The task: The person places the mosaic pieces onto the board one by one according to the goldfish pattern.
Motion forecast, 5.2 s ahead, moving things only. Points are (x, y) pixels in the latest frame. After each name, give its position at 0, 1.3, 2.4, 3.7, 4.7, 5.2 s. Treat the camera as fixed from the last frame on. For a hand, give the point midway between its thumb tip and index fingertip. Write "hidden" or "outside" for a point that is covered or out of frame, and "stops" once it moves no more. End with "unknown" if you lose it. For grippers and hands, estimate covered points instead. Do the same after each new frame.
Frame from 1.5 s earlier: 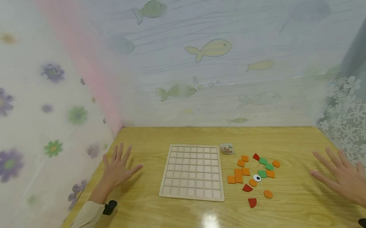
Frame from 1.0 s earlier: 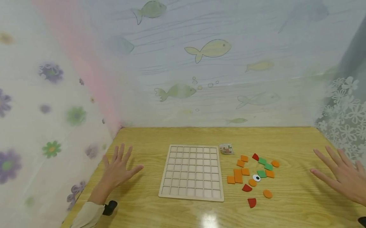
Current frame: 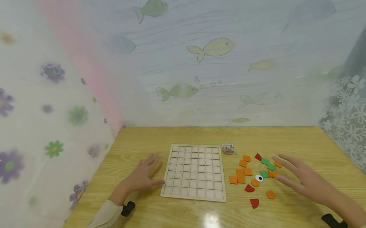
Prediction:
orange round piece: (255, 183) (253, 183) (246, 176) (204, 160) (178, 159) (172, 161)
right hand: (272, 167) (248, 184) (242, 176) (201, 161) (175, 159) (170, 161)

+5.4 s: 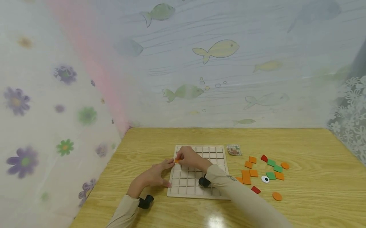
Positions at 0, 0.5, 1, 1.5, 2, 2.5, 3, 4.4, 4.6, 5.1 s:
orange round piece: (285, 165) (285, 165) (285, 165) (285, 165) (285, 165) (286, 166) (285, 165) (258, 160) (248, 161) (236, 165)
right hand: (176, 161) (184, 167) (207, 169) (240, 166) (269, 165) (281, 167) (280, 167) (254, 161) (245, 163) (233, 166)

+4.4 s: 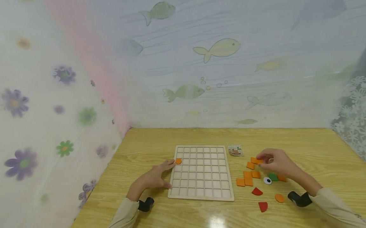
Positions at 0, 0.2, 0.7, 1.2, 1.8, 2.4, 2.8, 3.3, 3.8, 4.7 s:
orange round piece: (260, 161) (250, 162) (238, 166) (226, 169) (210, 171) (194, 173) (189, 173) (183, 173) (177, 175) (177, 175)
right hand: (256, 162) (247, 164) (235, 167) (223, 169) (207, 172) (191, 174) (186, 174) (179, 174) (174, 176) (179, 179)

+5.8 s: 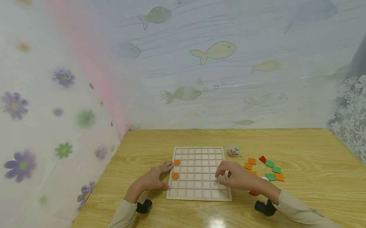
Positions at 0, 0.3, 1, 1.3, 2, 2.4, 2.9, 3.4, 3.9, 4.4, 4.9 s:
orange round piece: (277, 198) (277, 198) (277, 198) (277, 198) (277, 198) (277, 199) (274, 198) (270, 196) (262, 191) (245, 187) (227, 185)
right hand: (216, 179) (227, 177) (254, 179) (264, 185) (273, 197) (273, 200) (270, 199) (267, 197) (258, 192) (241, 188) (224, 186)

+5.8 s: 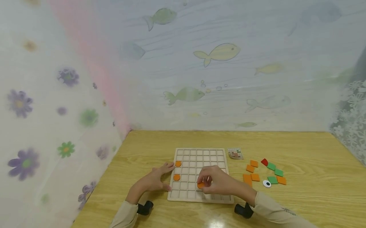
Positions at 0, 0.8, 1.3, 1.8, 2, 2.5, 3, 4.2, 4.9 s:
orange round piece: (201, 185) (186, 186) stops
right hand: (198, 186) (182, 186) (180, 187) (185, 188) (189, 188) (204, 184) (223, 180) (252, 194) (247, 198)

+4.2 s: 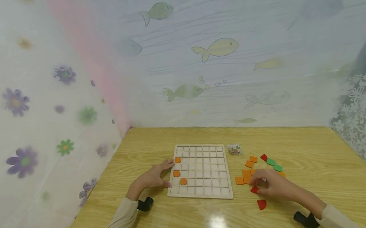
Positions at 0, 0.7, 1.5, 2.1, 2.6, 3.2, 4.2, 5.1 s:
red quarter-circle piece: (254, 189) (251, 192) (248, 195) (242, 195) (239, 194) (230, 182) (204, 168) (193, 162)
right hand: (252, 189) (246, 193) (244, 196) (238, 196) (237, 196) (228, 183) (202, 170) (191, 163)

